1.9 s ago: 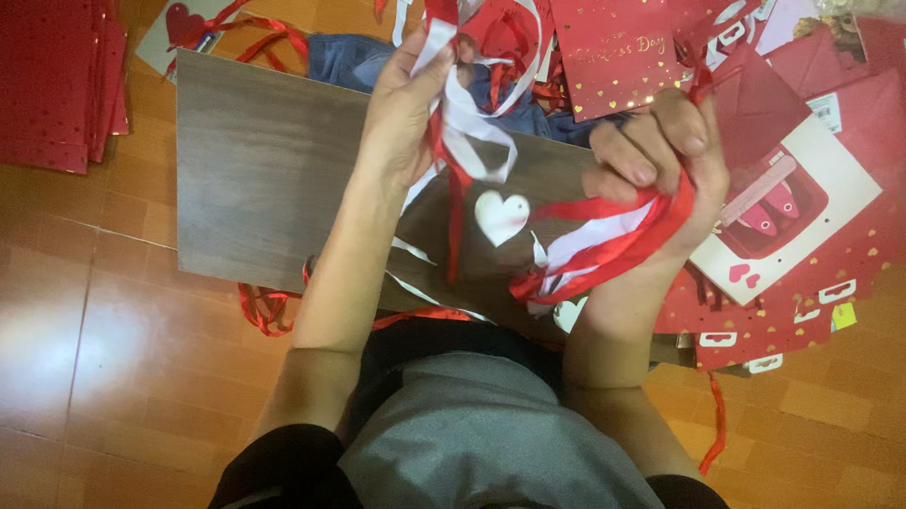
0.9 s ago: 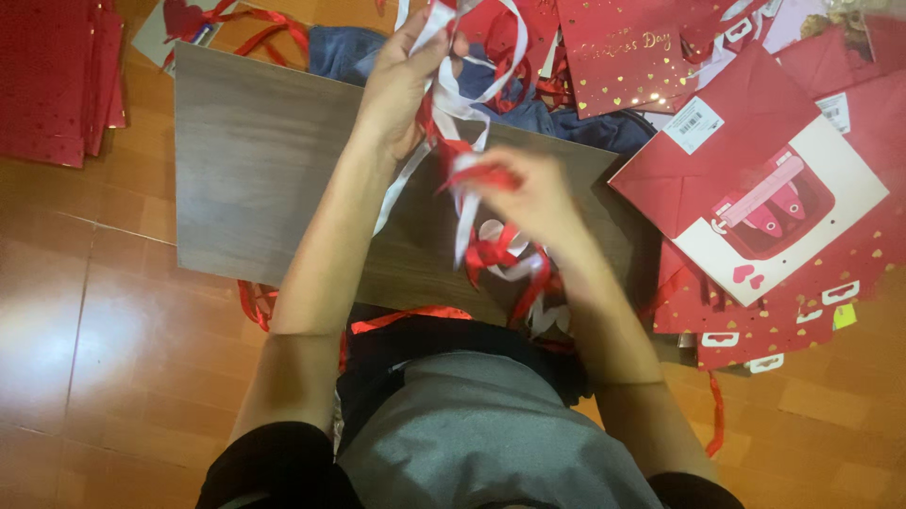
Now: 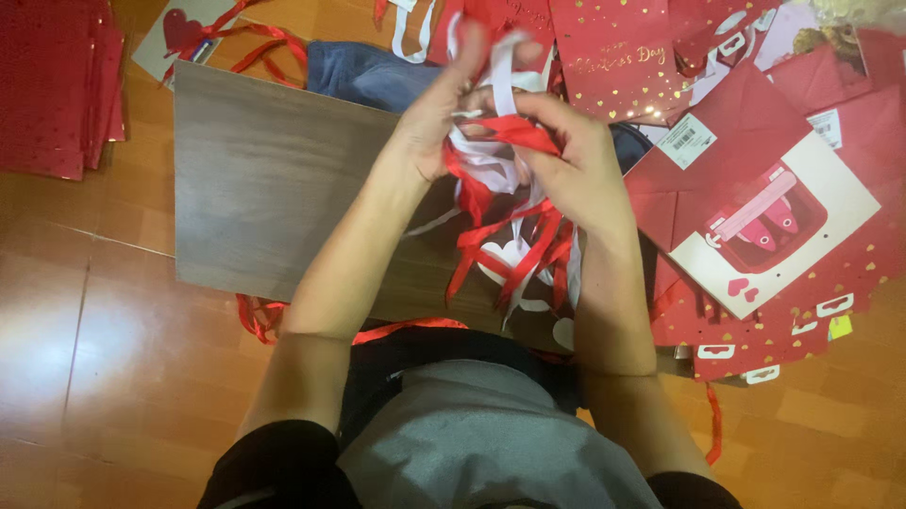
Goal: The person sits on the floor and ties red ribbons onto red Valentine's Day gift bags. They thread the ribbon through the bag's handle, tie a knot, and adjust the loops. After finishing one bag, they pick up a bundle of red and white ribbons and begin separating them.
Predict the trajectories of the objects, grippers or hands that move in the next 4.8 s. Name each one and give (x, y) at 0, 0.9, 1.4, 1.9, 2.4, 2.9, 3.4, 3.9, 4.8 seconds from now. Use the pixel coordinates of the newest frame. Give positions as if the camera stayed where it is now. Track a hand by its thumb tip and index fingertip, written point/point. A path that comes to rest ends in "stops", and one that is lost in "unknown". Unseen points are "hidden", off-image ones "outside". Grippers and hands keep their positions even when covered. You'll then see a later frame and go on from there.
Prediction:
bundle of red and white ribbons: (503, 177) (504, 163) (511, 157) (510, 152) (499, 151) (504, 153) (495, 159) (506, 149) (490, 146)
left hand: (473, 39)/(522, 63) (514, 84)/(512, 87) (506, 55)/(506, 83) (446, 9)/(494, 29) (453, 15)/(491, 18) (474, 32)/(492, 29) (487, 46)/(488, 39) (444, 13)/(476, 5) (469, 26)/outside
right hand: (516, 145)/(496, 110) (517, 78)/(508, 66) (583, 31)/(565, 32) (591, 43)/(580, 9) (505, 68)/(502, 48) (574, 51)/(558, 54) (489, 77)/(501, 57) (582, 56)/(571, 69) (494, 84)/(481, 55)

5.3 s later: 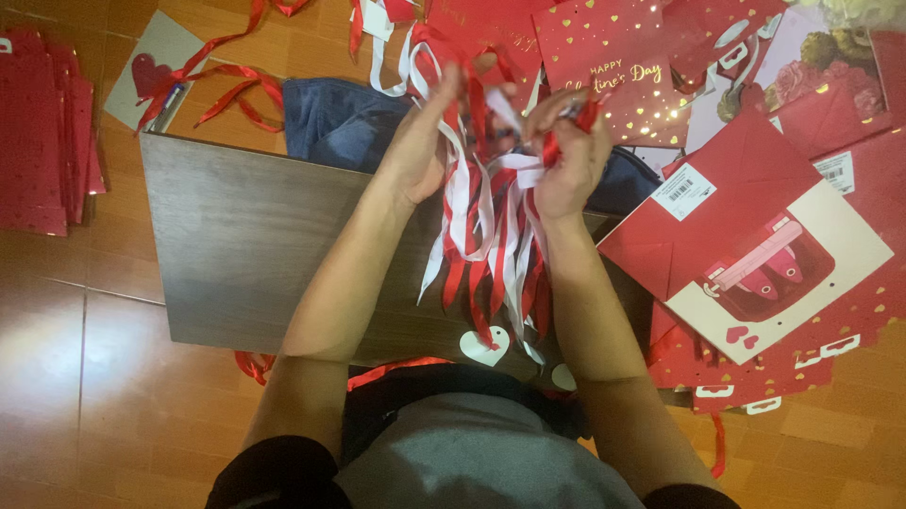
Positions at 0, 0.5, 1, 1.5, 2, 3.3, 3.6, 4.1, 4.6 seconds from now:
bundle of red and white ribbons: (490, 198) (478, 206) (480, 207) (492, 209) (527, 250) (513, 218) (513, 216) (512, 219) (509, 226)
left hand: (437, 69)/(488, 60) (420, 68)/(500, 68) (454, 79)/(508, 80) (449, 75)/(482, 74) (432, 73)/(487, 73) (453, 98)/(489, 64) (475, 110)/(494, 88) (458, 107)/(472, 104) (493, 121)/(497, 109)
right hand: (561, 123)/(551, 121) (466, 133)/(483, 111) (485, 129)/(490, 105) (592, 101)/(580, 138) (616, 143)/(614, 162) (554, 113)/(554, 89) (536, 114)/(539, 98) (526, 109)/(525, 96) (524, 106)/(522, 102)

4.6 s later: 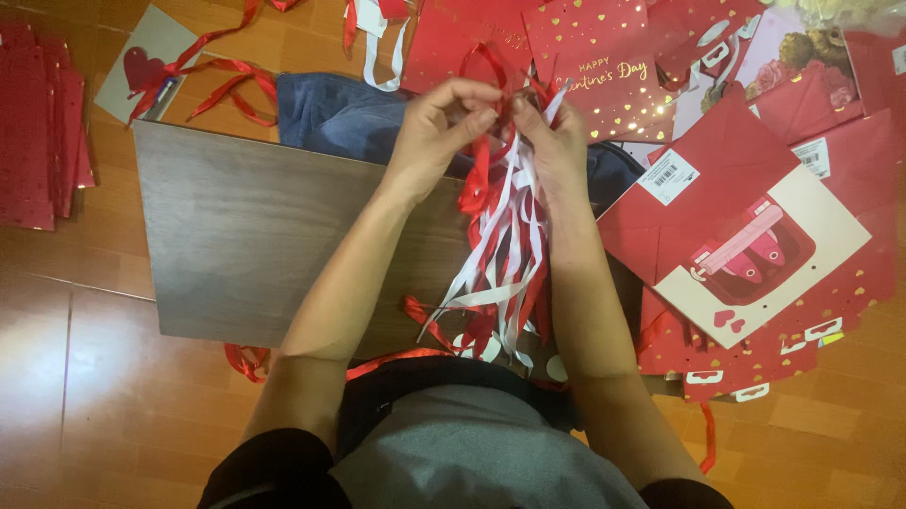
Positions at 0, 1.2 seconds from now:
right hand: (518, 100)/(516, 97) (501, 115)/(495, 107)

